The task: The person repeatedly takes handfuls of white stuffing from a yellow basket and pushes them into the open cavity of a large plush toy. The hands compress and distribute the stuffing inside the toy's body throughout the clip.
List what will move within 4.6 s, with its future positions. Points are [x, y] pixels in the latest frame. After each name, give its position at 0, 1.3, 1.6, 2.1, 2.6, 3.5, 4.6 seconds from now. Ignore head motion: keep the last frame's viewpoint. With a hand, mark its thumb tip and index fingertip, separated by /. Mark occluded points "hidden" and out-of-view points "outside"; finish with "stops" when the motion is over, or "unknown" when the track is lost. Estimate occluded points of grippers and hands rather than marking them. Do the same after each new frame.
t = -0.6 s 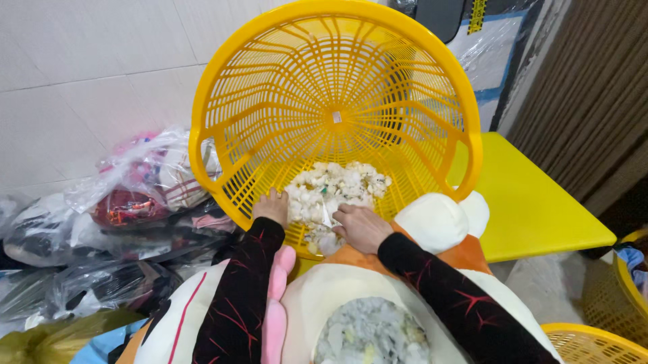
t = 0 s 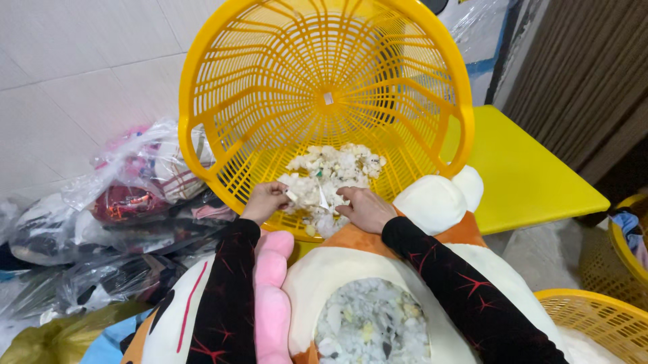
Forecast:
large orange and white plush toy: [362, 308] [358, 324] [360, 332] [355, 338] [356, 328] [356, 340] [359, 324]
handful of white stuffing: [316, 200] outside outside [369, 359] [369, 359] [369, 359] [359, 341]
left hand: [289, 196]/[290, 192] outside outside outside outside/[342, 318] outside outside
right hand: [338, 209]/[340, 193] outside outside/[403, 355] outside [421, 313]/[413, 293] outside outside/[352, 357]

